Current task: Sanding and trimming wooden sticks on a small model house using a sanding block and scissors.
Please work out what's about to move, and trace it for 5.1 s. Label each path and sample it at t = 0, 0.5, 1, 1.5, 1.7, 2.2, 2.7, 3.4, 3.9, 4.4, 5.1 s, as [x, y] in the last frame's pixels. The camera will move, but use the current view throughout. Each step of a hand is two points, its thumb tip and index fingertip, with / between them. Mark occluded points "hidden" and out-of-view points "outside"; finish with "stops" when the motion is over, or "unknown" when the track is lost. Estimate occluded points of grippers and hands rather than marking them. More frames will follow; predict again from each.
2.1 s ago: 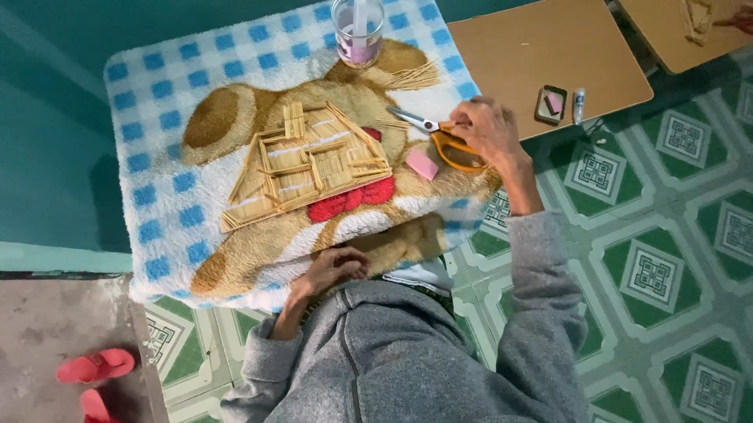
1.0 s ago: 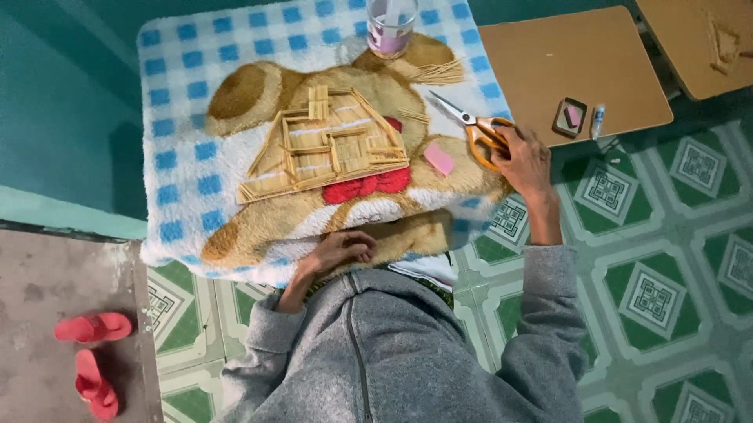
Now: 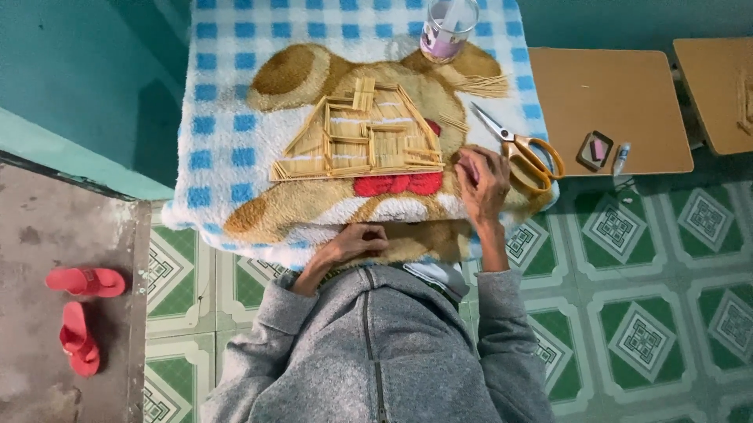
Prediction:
right hand: [455, 162]/[462, 151] [457, 160]/[459, 150] [456, 159]/[460, 149] [459, 159]/[461, 149] [459, 158]/[462, 149] [463, 153]/[470, 144] [413, 126]/[414, 113] [397, 113]/[391, 110] [393, 121]/[400, 119] stops

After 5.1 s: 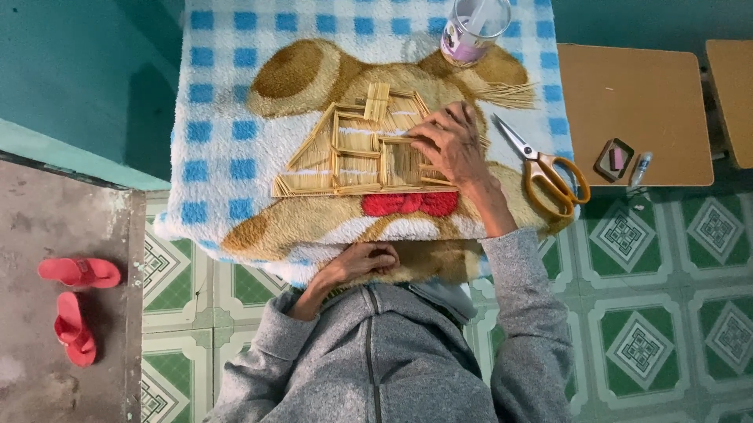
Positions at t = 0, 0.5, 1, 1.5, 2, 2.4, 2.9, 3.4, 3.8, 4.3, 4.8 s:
small bundle of wooden sticks: [376, 101] [376, 101] [376, 101] [376, 101] [376, 101] [376, 101] [376, 101] [376, 101] [373, 107] [373, 108] [406, 198]
left hand: [396, 259]/[396, 265] [396, 261]/[397, 264] [398, 261]/[400, 265] [398, 262]/[399, 264] [399, 263]/[399, 267] [398, 267]/[395, 271] [398, 263]/[395, 272] [393, 260]/[397, 263] [393, 261]/[396, 263] [396, 261]/[400, 265] [404, 282]/[403, 268]
right hand: [407, 142]/[416, 137] [411, 144]/[415, 133] [523, 193]/[515, 198] [498, 197]/[507, 190] [496, 200]/[502, 194] [498, 203]/[501, 196] [503, 187]/[506, 187] [399, 95]/[401, 100] [365, 93]/[370, 95] [362, 92]/[370, 96] [407, 180]/[413, 180]

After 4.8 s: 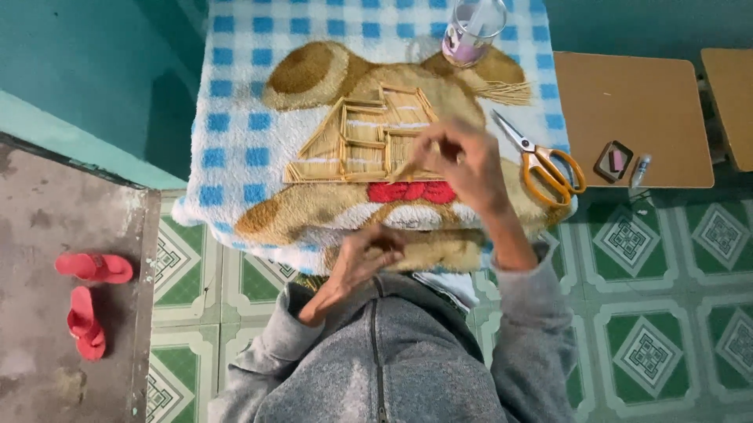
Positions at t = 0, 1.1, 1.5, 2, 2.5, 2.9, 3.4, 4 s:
small bundle of wooden sticks: [407, 172] [392, 246] [391, 243] [386, 243] [387, 234] [389, 235] [392, 241] [393, 247]
left hand: [406, 259]/[405, 247] [399, 249]/[393, 244] [388, 242]/[382, 241] [378, 234]/[371, 237] [377, 232]/[373, 234] [390, 245]/[381, 230] [377, 241]/[381, 233] [390, 251]/[387, 244]
right hand: [408, 152]/[414, 152] [402, 246]/[408, 249] [402, 245]/[405, 245] [387, 259]/[397, 253] [400, 243]/[410, 249] [408, 234]/[415, 242] [409, 234]/[413, 240] [402, 242]/[409, 241]

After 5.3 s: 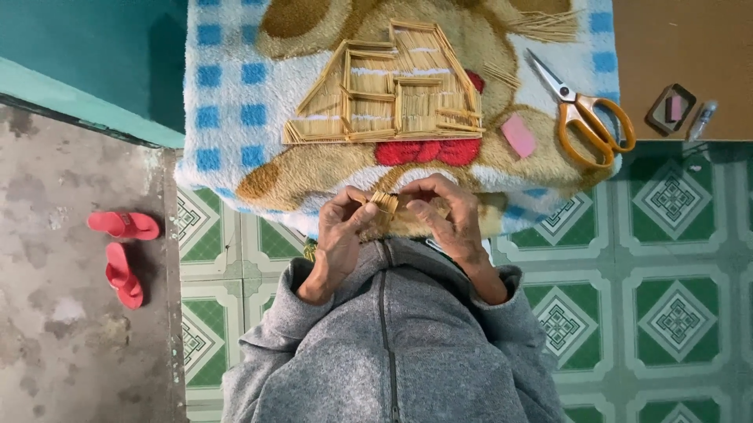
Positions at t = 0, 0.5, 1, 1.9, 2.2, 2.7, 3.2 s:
right hand: [421, 197]/[408, 199] [421, 199]/[407, 193] [395, 212]/[403, 188] [401, 196]/[398, 185] [402, 197]/[422, 189] [397, 199]/[387, 177] [404, 199]/[399, 191]

